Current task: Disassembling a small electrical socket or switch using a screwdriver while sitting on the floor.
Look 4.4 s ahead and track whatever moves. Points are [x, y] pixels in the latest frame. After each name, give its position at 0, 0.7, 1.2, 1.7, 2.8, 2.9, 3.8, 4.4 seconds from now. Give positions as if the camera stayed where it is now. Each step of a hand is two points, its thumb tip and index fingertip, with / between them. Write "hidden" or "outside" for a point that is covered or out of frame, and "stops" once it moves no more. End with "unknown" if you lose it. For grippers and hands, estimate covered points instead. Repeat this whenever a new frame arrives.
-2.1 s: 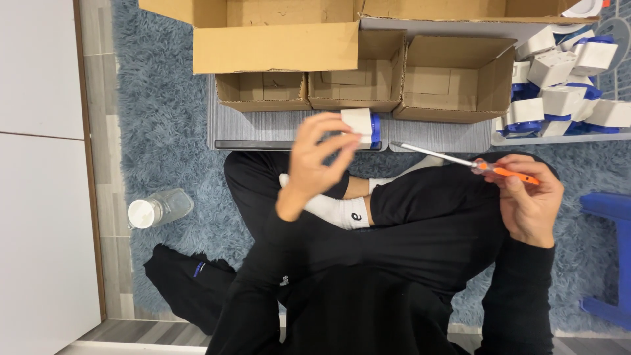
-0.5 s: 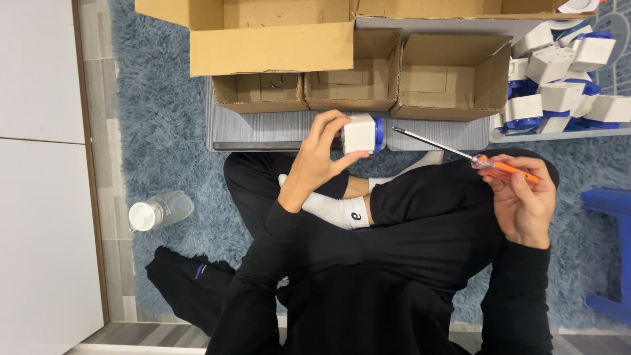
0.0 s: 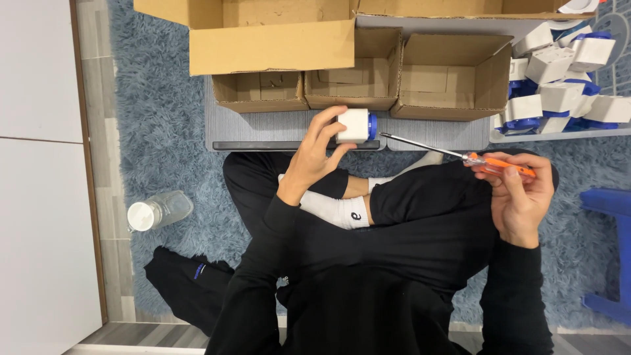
orange-handled screwdriver: [466, 158] [454, 150] [452, 149] [448, 150] [447, 152] [449, 150] stops
left hand: [354, 142]/[346, 130] [368, 135]/[370, 128] stops
right hand: [508, 167]/[512, 161] [495, 156]/[497, 150] [493, 151]/[493, 147] [474, 161]/[483, 151] [479, 144]/[471, 154] [476, 149]/[474, 148] [469, 159]/[476, 141] [472, 153]/[475, 141]

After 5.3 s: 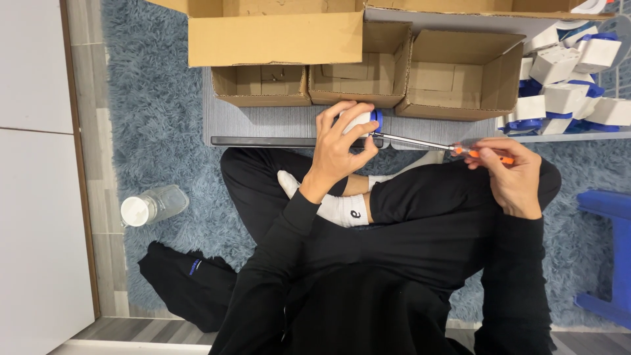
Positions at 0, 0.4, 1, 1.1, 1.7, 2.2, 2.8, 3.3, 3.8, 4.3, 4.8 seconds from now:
orange-handled screwdriver: [453, 148] [454, 150] [459, 149] [460, 146] [465, 155] [481, 156] [471, 156] [464, 161] [456, 171] stops
white socket housing: [357, 123] [357, 123] [358, 122] [356, 121] [353, 126] [352, 131] [353, 123] [352, 134] [355, 142] stops
blue socket cover with black insert: [377, 121] [377, 121] [378, 123] [377, 123] [373, 127] [373, 134] [374, 126] [373, 136] [372, 145] stops
left hand: [367, 134]/[376, 129] [368, 133]/[375, 129] [368, 131]/[373, 133] [368, 132]/[374, 134] [371, 134]/[372, 138] [277, 88]/[270, 91] [371, 139]/[338, 108] [368, 151]/[349, 113] [362, 160]/[363, 135] [369, 156]/[374, 145] [368, 156]/[377, 147]
right hand: [480, 149]/[478, 146] [474, 165]/[483, 157] [483, 166]/[496, 168] [481, 162]/[497, 139] [494, 165]/[500, 159] [513, 175]/[518, 167] [504, 172]/[502, 163] [500, 177]/[503, 164] [498, 178]/[501, 172] [498, 180]/[500, 174] [494, 174]/[491, 169]

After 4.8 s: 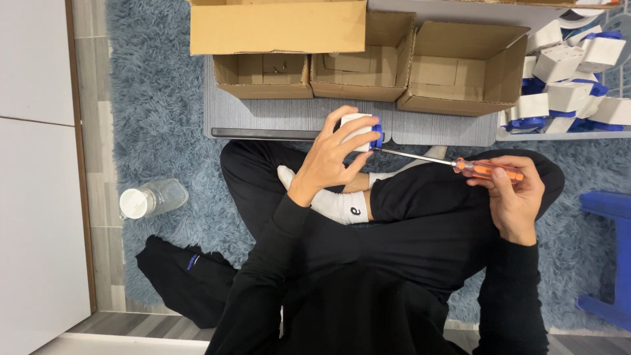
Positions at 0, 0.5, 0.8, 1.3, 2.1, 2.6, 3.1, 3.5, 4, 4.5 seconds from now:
right hand: [496, 168]/[493, 164] [483, 174]/[491, 163] [483, 173]/[482, 149] [476, 176]/[490, 162] [487, 169]/[481, 152] [484, 173]/[494, 160] [481, 165]/[482, 160] [489, 154]/[476, 161] [483, 171]/[486, 159] [486, 174]/[491, 164]

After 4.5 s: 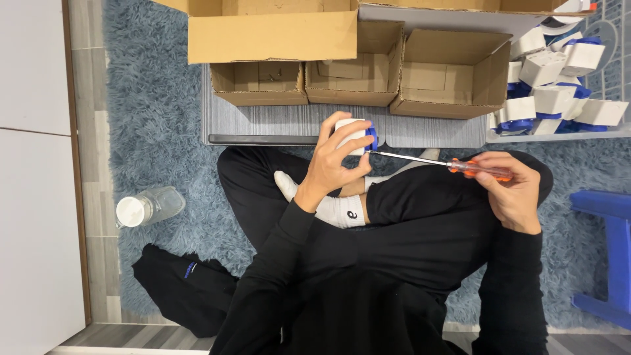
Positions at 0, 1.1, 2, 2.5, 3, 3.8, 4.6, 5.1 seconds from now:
orange-handled screwdriver: [448, 165] [461, 154] [447, 139] [436, 133] stops
white socket housing: [350, 137] [350, 125] [346, 129] [347, 126] [340, 141] [355, 138] [339, 120] [339, 120]
blue socket cover with black insert: [371, 139] [369, 124] [366, 129] [364, 127] [350, 133] [338, 136] [317, 187] [342, 204]
left hand: [364, 148]/[371, 142] [366, 139]/[368, 139] [319, 112]/[312, 115] [352, 144]/[361, 122] [346, 154]/[334, 127] [350, 148]/[351, 120] [328, 203]/[312, 175] [358, 216]/[337, 206]
right hand: [477, 174]/[481, 165] [492, 168]/[496, 160] [475, 151]/[481, 141] [458, 144]/[461, 136] [461, 140]/[468, 133] [344, 151]/[358, 121] [351, 166]/[358, 144] [348, 216]/[351, 210]

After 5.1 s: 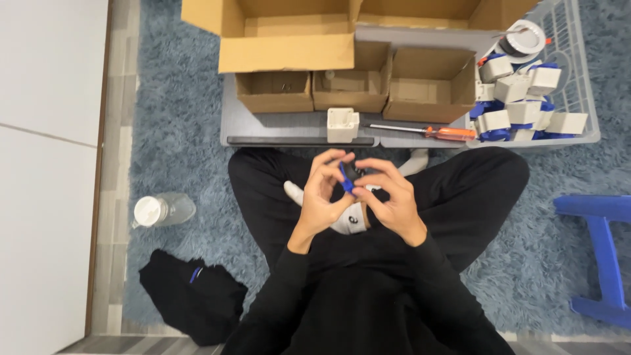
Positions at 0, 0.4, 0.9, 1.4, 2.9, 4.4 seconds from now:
orange-handled screwdriver: [426, 131] [426, 131] [426, 131] [426, 131] [385, 170] [383, 171]
blue socket cover with black insert: [348, 177] [360, 176] [370, 164] [351, 159] [347, 127] [353, 124]
black rubber gasket: hidden hidden [374, 169] hidden [405, 83] [405, 83]
left hand: [362, 192]/[344, 182] [373, 195]/[350, 162] [362, 169]/[369, 148] [338, 158]/[349, 139] [338, 129]/[346, 117] [345, 120]/[357, 119]
right hand: [353, 187]/[356, 182] [368, 176]/[369, 178] [380, 162]/[382, 164] [468, 77]/[472, 78] [386, 171]/[375, 157] [386, 169]/[373, 154]

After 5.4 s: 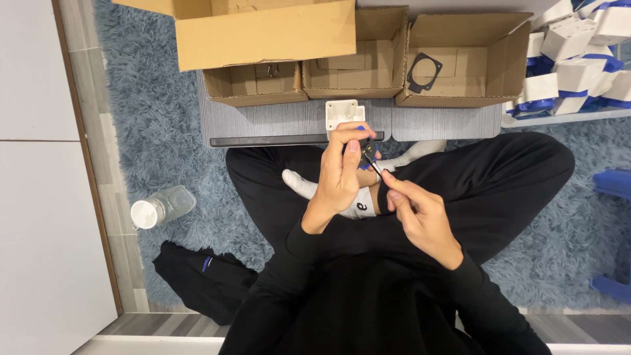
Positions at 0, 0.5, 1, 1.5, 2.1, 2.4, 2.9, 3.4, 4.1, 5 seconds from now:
orange-handled screwdriver: [391, 188] [392, 186] [386, 185] [391, 178] [405, 185] [393, 182] [402, 189] [412, 190] [397, 193] [406, 183]
blue socket cover with black insert: [364, 151] [358, 142] [359, 148] [332, 142] [363, 163] [376, 173] [375, 187] [382, 194] [371, 191] [372, 183]
left hand: [351, 142]/[367, 137] [344, 137]/[360, 128] [345, 138]/[364, 133] [319, 141]/[332, 126] [355, 161]/[361, 149] [358, 157]/[377, 150] [353, 164]/[392, 143] [356, 170]/[392, 156] [356, 178]/[385, 150] [382, 199]/[377, 162]
right hand: [394, 189]/[379, 175] [394, 189]/[382, 173] [389, 188]/[374, 175] [390, 183]/[381, 168] [372, 189]/[391, 158] [366, 186]/[377, 159] [358, 200]/[378, 166] [373, 214]/[387, 176] [363, 206]/[379, 170] [384, 187]/[388, 167]

